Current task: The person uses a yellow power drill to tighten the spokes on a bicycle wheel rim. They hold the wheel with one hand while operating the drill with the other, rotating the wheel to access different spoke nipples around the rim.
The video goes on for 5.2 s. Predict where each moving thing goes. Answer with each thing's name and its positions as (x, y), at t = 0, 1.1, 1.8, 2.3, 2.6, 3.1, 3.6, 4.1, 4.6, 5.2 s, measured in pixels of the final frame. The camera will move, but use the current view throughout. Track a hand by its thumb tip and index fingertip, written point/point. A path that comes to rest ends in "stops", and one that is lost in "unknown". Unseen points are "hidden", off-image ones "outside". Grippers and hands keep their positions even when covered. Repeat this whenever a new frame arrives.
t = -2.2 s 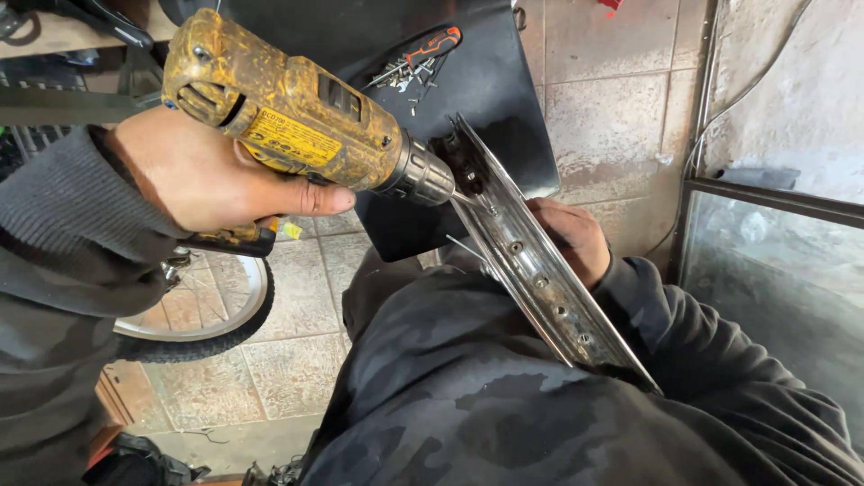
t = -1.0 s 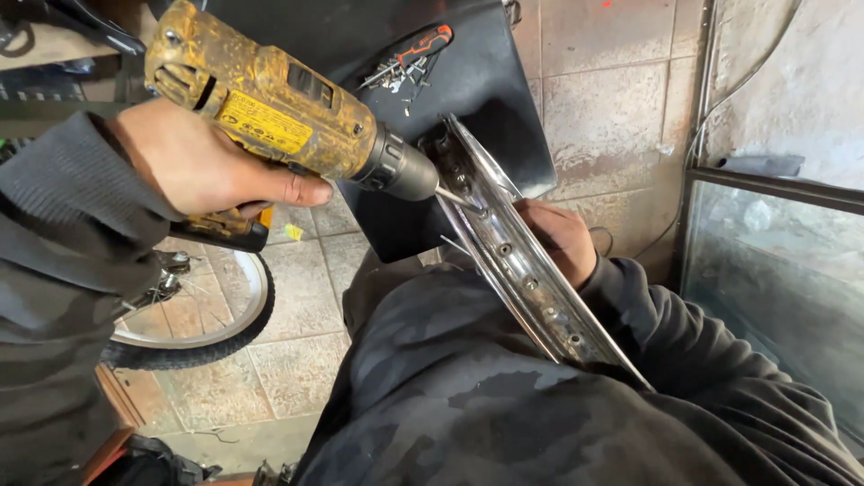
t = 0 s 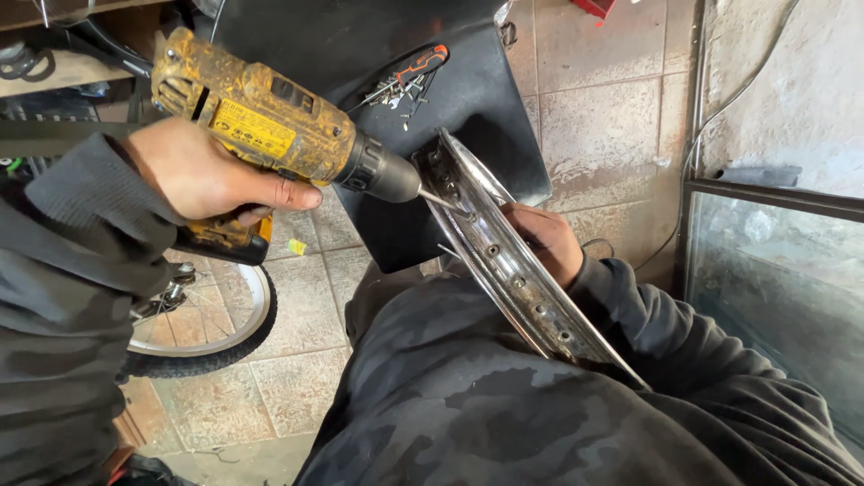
yellow cordless power drill: (263, 131) (415, 209) (407, 236) stops
chrome spoked wheel rim: (517, 270) (530, 243) (506, 253) (497, 255) (490, 253) (484, 248) (484, 244) (481, 250) (491, 255) (512, 240)
left hand: (303, 205)/(315, 178) (403, 226)/(398, 188) (438, 170)/(418, 153) (437, 180)/(405, 159) (433, 183)/(402, 168) (407, 110)/(382, 113) (417, 156)/(412, 143) (398, 111)/(375, 115) (458, 204)/(433, 189) (361, 182)/(364, 169)
right hand: (499, 246)/(497, 235) (521, 220)/(524, 194) (440, 167)/(457, 166) (436, 178)/(448, 173) (434, 182)/(435, 168) (441, 179)/(440, 165) (442, 183)/(442, 170) (441, 188)/(443, 174) (441, 181)/(438, 166) (496, 158)/(471, 174)

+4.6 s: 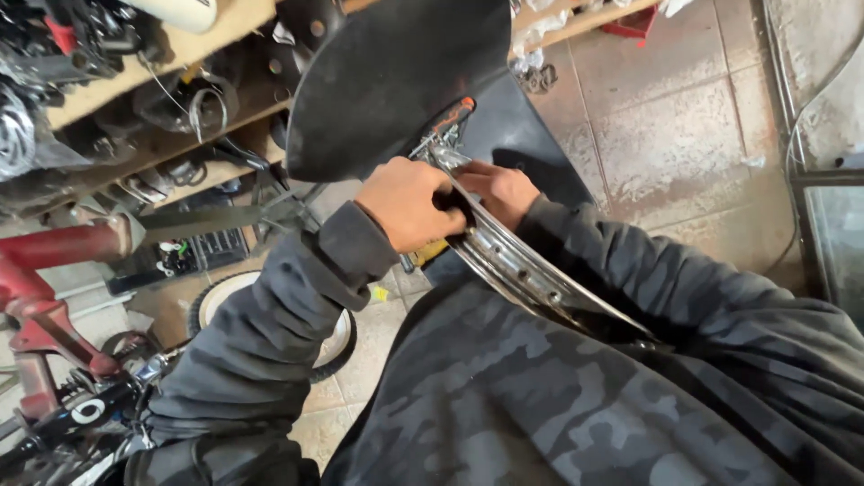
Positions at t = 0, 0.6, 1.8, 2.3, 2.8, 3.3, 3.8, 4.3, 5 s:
yellow cordless power drill: (428, 252) (428, 252) (274, 259) (311, 249) (363, 201) (371, 212) (348, 217) (335, 226) (319, 220)
chrome spoked wheel rim: (513, 259) (544, 246) (530, 244) (523, 260) (522, 264) (523, 262) (518, 261) stops
left hand: (465, 216)/(445, 209) (401, 220)/(403, 209) (332, 292)/(318, 256) (329, 295)/(346, 257) (350, 243)/(398, 199) (351, 269)/(376, 232) (347, 263)/(379, 221) (338, 277)/(369, 241) (336, 277)/(352, 232)
right hand: (461, 203)/(456, 191) (511, 175)/(494, 194) (523, 248)/(514, 237) (514, 260)/(503, 256) (510, 267)/(501, 266) (510, 272)/(488, 257) (503, 253)/(486, 249) (501, 249)/(484, 247) (495, 259)/(474, 225)

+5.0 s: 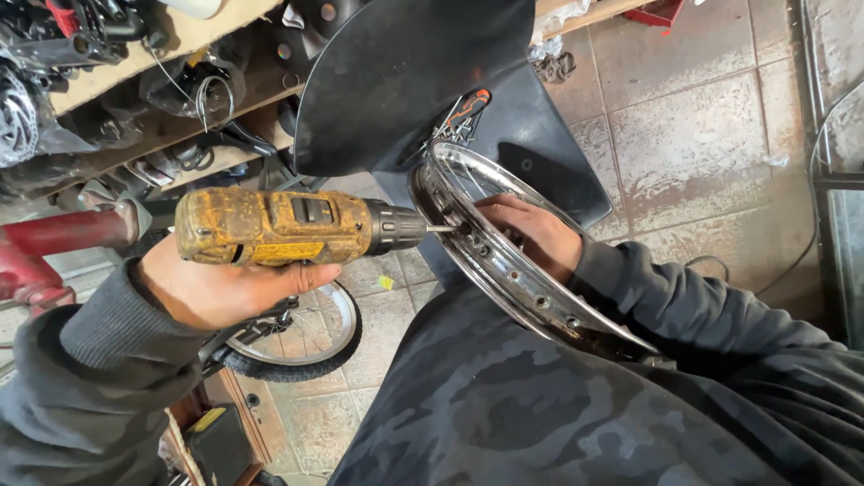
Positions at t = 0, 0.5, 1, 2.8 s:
yellow cordless power drill: (290, 228) (332, 293) (320, 275) (310, 223)
chrome spoked wheel rim: (516, 257) (514, 255) (513, 258) (536, 174)
left hand: (321, 280)/(339, 232) (334, 309)/(336, 258) (316, 314)/(327, 270) (339, 267)/(339, 223)
right hand: (494, 259)/(473, 222) (490, 253)/(471, 219) (484, 247)/(467, 215) (545, 154)/(518, 148)

